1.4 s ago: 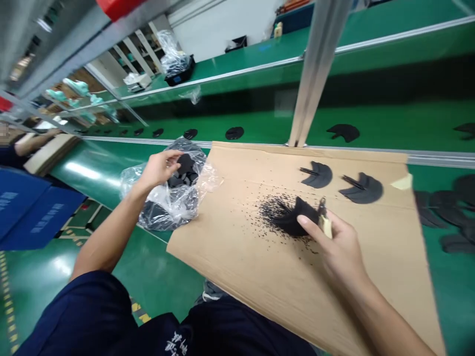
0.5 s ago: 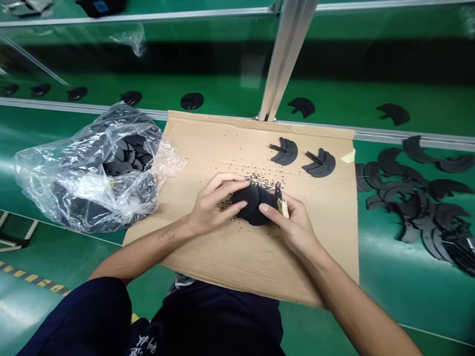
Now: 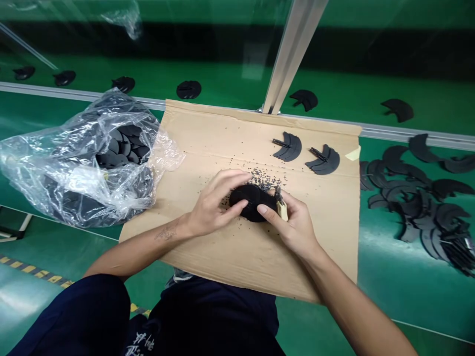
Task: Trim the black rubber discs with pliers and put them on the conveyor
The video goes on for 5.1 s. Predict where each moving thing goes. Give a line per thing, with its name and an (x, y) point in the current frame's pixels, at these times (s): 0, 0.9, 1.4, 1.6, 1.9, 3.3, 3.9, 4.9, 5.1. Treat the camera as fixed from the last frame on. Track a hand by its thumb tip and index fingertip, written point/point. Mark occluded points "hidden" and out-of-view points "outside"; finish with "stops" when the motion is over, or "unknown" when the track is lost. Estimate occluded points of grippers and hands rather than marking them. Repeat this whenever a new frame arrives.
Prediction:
cream-handled cutting pliers: (281, 205) (271, 218) (272, 222) (271, 221) (271, 223) (264, 211) (267, 213) (265, 208) (264, 209)
notched black rubber disc: (258, 205) (253, 210) (252, 212) (252, 212) (252, 213) (245, 215) (245, 216) stops
small black rubber disc: (243, 201) (242, 209) (242, 210) (242, 211) (241, 211) (236, 215) (237, 216) (240, 211) (240, 213)
left hand: (247, 199)/(255, 176) (247, 211)/(258, 197) (245, 213)/(256, 201) (245, 213)/(256, 202) (246, 214)/(256, 203) (248, 219)/(257, 206) (250, 222)/(256, 209) (233, 203)/(255, 200) (238, 207)/(255, 204)
right hand: (256, 203)/(258, 199) (260, 210)/(254, 207) (262, 211)/(251, 209) (263, 210)/(253, 210) (261, 213)/(255, 210) (263, 201)/(260, 198) (261, 204)/(258, 207) (273, 200)/(261, 196) (270, 199)/(261, 196)

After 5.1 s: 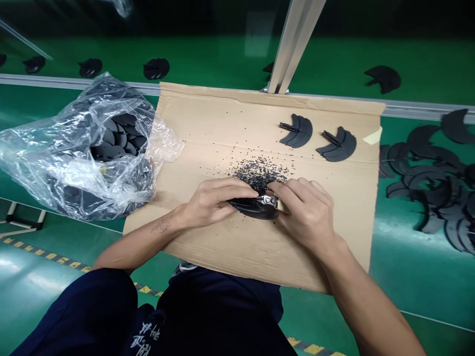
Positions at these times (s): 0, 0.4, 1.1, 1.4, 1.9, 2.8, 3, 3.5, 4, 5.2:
cream-handled cutting pliers: (270, 201) (270, 203) (276, 189) (267, 195) (274, 192) (290, 203) (293, 203) (290, 205) (296, 201) (292, 199)
notched black rubber disc: (254, 208) (253, 210) (247, 176) (214, 64) (194, 63) stops
small black rubber disc: (244, 205) (244, 207) (237, 173) (210, 64) (190, 64) stops
notched black rubber disc: (269, 68) (269, 68) (269, 68) (269, 68) (267, 73) (262, 193) (266, 193) (266, 194) (274, 191) (265, 192)
small black rubber disc: hidden hidden hidden hidden hidden hidden hidden (145, 131) (123, 132) (248, 188)
left hand: (242, 199)/(261, 196) (247, 203)/(261, 199) (228, 163)/(246, 159) (220, 66)/(224, 58) (262, 72)/(265, 70) (166, 136)/(171, 143) (134, 125)/(143, 118) (141, 128)/(149, 112) (111, 134)/(112, 119) (253, 191)/(247, 176)
right hand: (277, 191)/(267, 187) (273, 191)/(268, 187) (279, 188)/(274, 182) (276, 195)/(272, 192) (282, 193)/(277, 188) (267, 195)/(267, 188) (271, 193)/(271, 185) (271, 195)/(269, 189) (275, 190)/(277, 192) (264, 193)/(269, 193)

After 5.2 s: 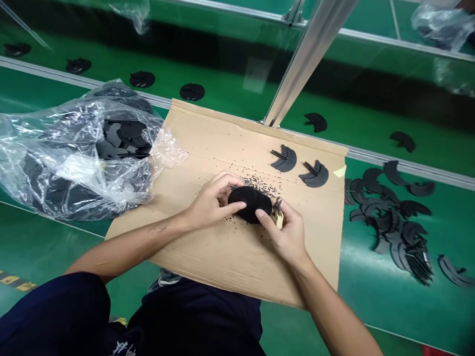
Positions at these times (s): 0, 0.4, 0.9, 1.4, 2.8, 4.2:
cream-handled cutting pliers: (278, 214) (278, 214) (273, 221) (274, 229) (261, 218) (269, 204)
notched black rubber disc: (258, 206) (259, 205) (249, 209) (250, 214) (243, 218) (245, 204)
small black rubber disc: (242, 201) (243, 200) (240, 209) (240, 211) (233, 217) (232, 201)
left hand: (246, 204)/(242, 190) (246, 204)/(249, 190) (245, 210)/(255, 201) (248, 218)/(257, 204) (245, 222)/(252, 214) (238, 200)/(248, 193)
right hand: (256, 206)/(259, 207) (256, 207)/(261, 210) (255, 212)/(254, 207) (254, 219)/(252, 215) (261, 211)/(255, 212) (265, 208)/(264, 191)

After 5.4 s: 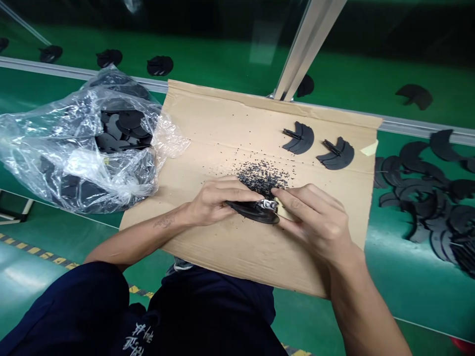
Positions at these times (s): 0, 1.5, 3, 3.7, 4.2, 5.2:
cream-handled cutting pliers: (271, 206) (272, 195) (307, 190) (301, 191) (297, 196) (293, 210)
notched black rubber disc: (255, 211) (199, 72) stops
small black rubber disc: (243, 208) (198, 73) stops
notched black rubber disc: (305, 85) (303, 80) (273, 190) (269, 193) (265, 192) (261, 198)
small black rubber disc: hidden hidden (140, 124) (250, 187) (247, 189) (247, 195)
left hand: (251, 203)/(267, 199) (305, 73)/(299, 70) (141, 120)/(134, 104) (253, 192)/(259, 183) (253, 193)/(260, 169) (259, 206)/(267, 184)
right hand: (274, 207)/(270, 190) (277, 198)/(279, 187) (281, 186)/(286, 189) (275, 190)/(279, 191) (270, 192)/(279, 195) (269, 203)/(269, 201)

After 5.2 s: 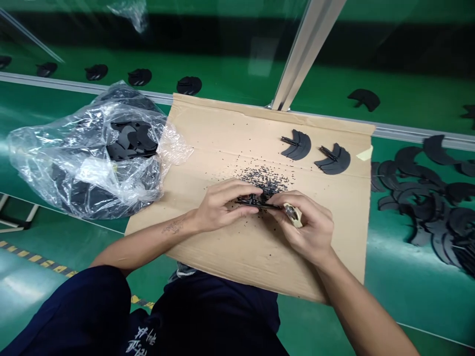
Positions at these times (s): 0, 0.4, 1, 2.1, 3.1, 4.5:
cream-handled cutting pliers: (292, 214) (289, 215) (285, 215) (280, 227) (271, 204) (273, 214)
notched black rubber disc: (261, 203) (259, 208) (256, 209) (248, 222) (250, 203) (251, 203)
small black rubber disc: (248, 200) (246, 205) (246, 206) (238, 223) (240, 203) (241, 200)
left hand: (259, 210)/(266, 189) (258, 210)/(266, 196) (255, 211)/(262, 201) (255, 218)/(255, 214) (254, 209)/(263, 196) (249, 204)/(252, 197)
right hand: (269, 207)/(269, 205) (268, 210)/(266, 206) (265, 210)/(265, 209) (265, 217)/(263, 219) (271, 200)/(266, 196) (265, 209)/(261, 206)

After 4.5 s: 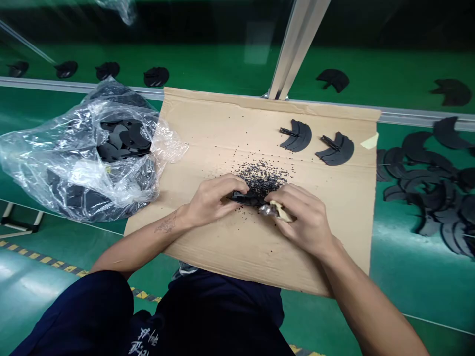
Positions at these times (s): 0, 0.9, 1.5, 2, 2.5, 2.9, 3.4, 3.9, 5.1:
cream-handled cutting pliers: (273, 210) (274, 202) (271, 204) (271, 211) (269, 197) (264, 203) (265, 200) (294, 194) (305, 191)
notched black rubber disc: (250, 199) (253, 205) (253, 207) (255, 214) (226, 84) (219, 79) (211, 74) stops
small black rubber disc: (240, 197) (242, 203) (242, 205) (244, 212) (220, 85) (214, 80) (208, 74) stops
notched black rubber disc: (333, 79) (333, 79) (333, 79) (333, 79) (333, 79) (333, 79) (402, 69) (263, 201) (285, 201)
left hand: (247, 200)/(250, 193) (245, 203)/(259, 197) (250, 210)/(259, 198) (251, 213)/(260, 205) (220, 78)/(226, 80) (290, 78)/(277, 90) (344, 71)/(341, 77) (248, 176)/(262, 179) (261, 181)/(246, 180)
right hand: (264, 205)/(260, 202) (277, 194)/(269, 192) (274, 193)/(271, 188) (273, 199)/(268, 198) (281, 196)/(274, 194) (281, 200)/(273, 201) (279, 199)/(274, 199) (278, 188)/(278, 185) (282, 186)/(288, 196)

